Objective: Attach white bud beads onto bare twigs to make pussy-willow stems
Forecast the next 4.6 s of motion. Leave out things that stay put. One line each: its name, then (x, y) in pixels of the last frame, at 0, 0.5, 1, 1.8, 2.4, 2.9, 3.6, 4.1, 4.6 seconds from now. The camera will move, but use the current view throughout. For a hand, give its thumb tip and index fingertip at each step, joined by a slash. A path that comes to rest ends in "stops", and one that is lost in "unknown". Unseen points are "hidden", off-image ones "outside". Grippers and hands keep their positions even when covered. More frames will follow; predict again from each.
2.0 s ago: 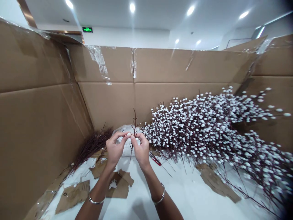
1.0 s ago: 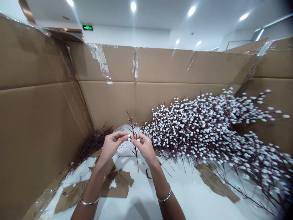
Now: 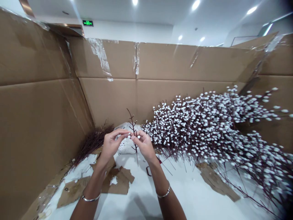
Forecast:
dark brown branched twig: (135, 137) (133, 137) (134, 136) (134, 136) (136, 135) (170, 132) stops
left hand: (128, 135)/(129, 133) (127, 135)/(129, 133) (128, 134)/(129, 133) (127, 134)/(129, 133) (130, 132)/(130, 130) (131, 133)/(132, 130) (134, 136)/(134, 133) stops
right hand: (132, 136)/(134, 138) (131, 136)/(134, 138) (131, 135)/(133, 138) (131, 136)/(133, 138) (134, 134)/(134, 136) (176, 129)/(174, 131) (181, 131)/(180, 132) (179, 132)/(178, 131) (177, 133)/(177, 134)

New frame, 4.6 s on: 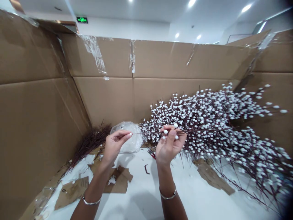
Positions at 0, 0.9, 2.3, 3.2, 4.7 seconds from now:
dark brown branched twig: (167, 132) (138, 143) (132, 145) (134, 145) (132, 144)
white bud bead: (130, 134) (128, 133) (126, 137) (128, 137) (125, 137)
left hand: (131, 135)/(130, 133) (127, 133)/(127, 130) (126, 137)/(126, 136) (127, 136)/(128, 135) (124, 137)/(125, 137)
right hand: (174, 130)/(174, 132) (139, 136)/(141, 138) (127, 140)/(131, 143) (129, 138)/(131, 141) (128, 137)/(127, 141)

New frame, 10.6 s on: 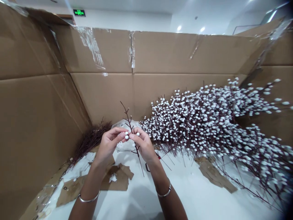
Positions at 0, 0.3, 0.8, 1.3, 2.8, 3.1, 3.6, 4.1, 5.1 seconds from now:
dark brown branched twig: (134, 137) (132, 137) (130, 137) (130, 136) (139, 136) (138, 136) (132, 140) (130, 142) (131, 143)
left hand: (126, 133)/(127, 132) (125, 134)/(125, 132) (123, 136)/(123, 135) (121, 134)/(124, 130) (124, 141)/(123, 141) (124, 140)/(123, 140) (123, 128)/(122, 126) (124, 130)/(123, 129) (125, 133)/(123, 132)
right hand: (130, 134)/(132, 137) (129, 135)/(130, 137) (126, 136)/(127, 140) (127, 134)/(129, 137) (144, 125)/(141, 126) (142, 126)/(140, 128) (132, 131)/(129, 134) (129, 133)/(126, 136) (128, 133)/(125, 138)

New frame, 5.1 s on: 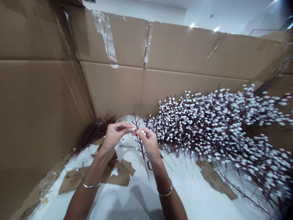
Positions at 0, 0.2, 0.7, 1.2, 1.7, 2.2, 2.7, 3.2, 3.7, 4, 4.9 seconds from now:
dark brown branched twig: (140, 141) (140, 141) (141, 140) (144, 136) (144, 134) (142, 132) (144, 133) (146, 134) (145, 133) (145, 135) (136, 137)
left hand: (134, 130)/(132, 129) (135, 130)/(133, 130) (134, 129)/(134, 127) (140, 144)/(141, 140) (144, 152)/(142, 151) (144, 151)/(140, 150) (146, 151)/(141, 151) (147, 151)/(142, 151) (146, 150)/(142, 149) (144, 152)/(141, 151) (128, 127)/(126, 125)
right hand: (138, 130)/(134, 135) (137, 131)/(134, 135) (139, 129)/(135, 133) (145, 126)/(142, 129) (145, 126)/(142, 129) (146, 126)/(143, 126) (143, 128)/(146, 122) (148, 126)/(150, 123) (144, 128)/(147, 124) (145, 128)/(147, 125) (135, 132)/(134, 133)

